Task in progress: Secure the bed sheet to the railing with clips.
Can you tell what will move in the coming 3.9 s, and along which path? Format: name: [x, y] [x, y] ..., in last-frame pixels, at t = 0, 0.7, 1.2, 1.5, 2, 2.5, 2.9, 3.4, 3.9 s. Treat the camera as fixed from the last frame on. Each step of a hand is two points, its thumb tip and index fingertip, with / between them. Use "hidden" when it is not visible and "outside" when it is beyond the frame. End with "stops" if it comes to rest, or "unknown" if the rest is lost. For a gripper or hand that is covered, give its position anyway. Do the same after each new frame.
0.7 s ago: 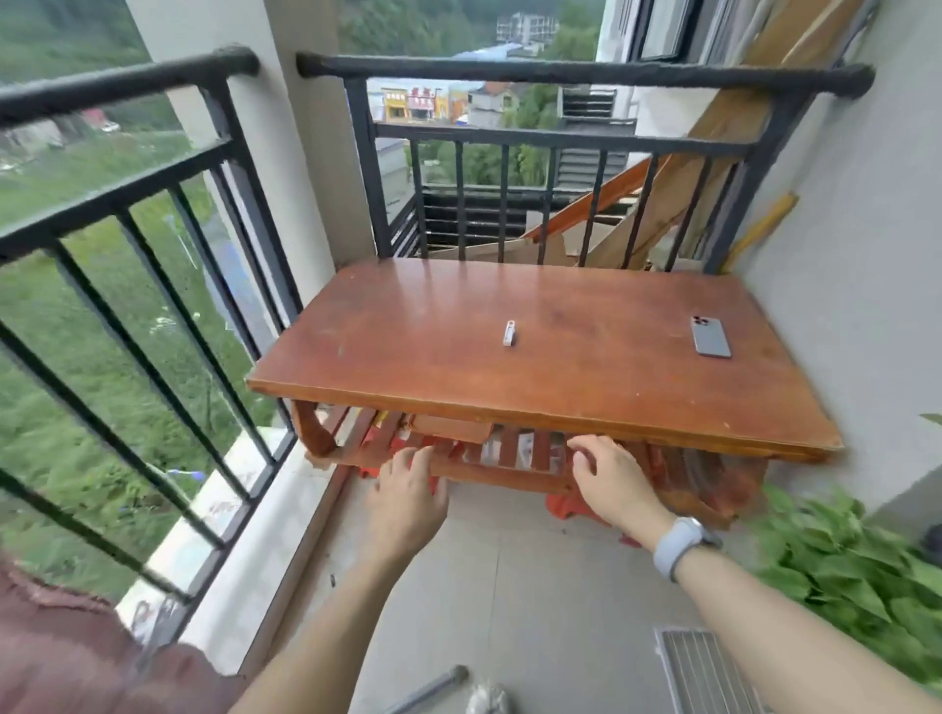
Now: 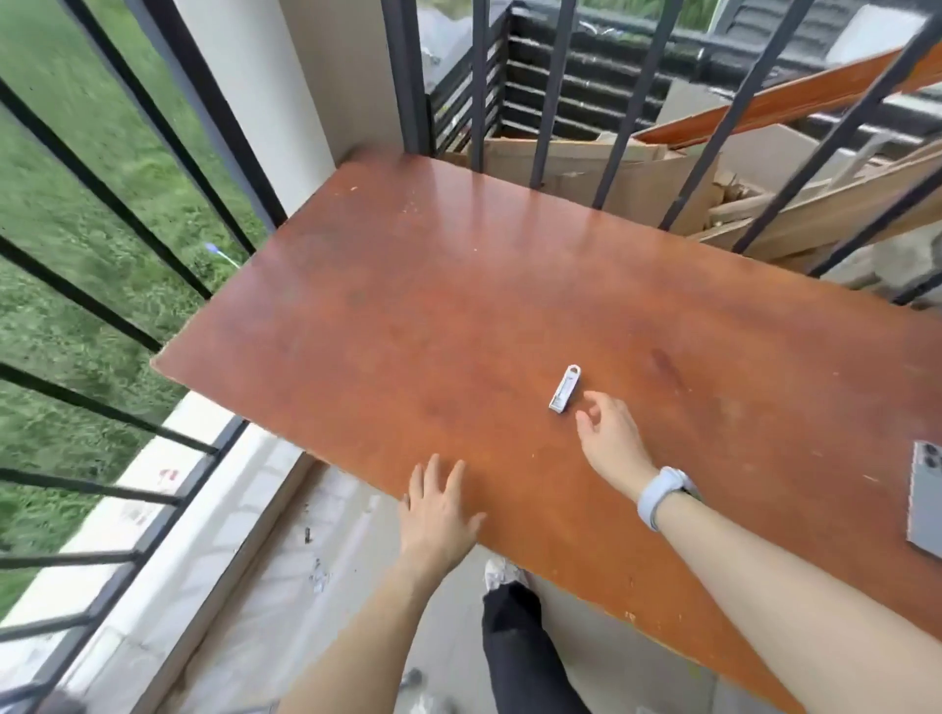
light grey plastic clip: [565, 389] [470, 444] outside hidden hidden hidden hidden hidden hidden
left hand: [480, 507]/[456, 454] [413, 508]/[392, 479] outside unknown
right hand: [582, 415]/[585, 394] [476, 425]/[472, 428] outside unknown

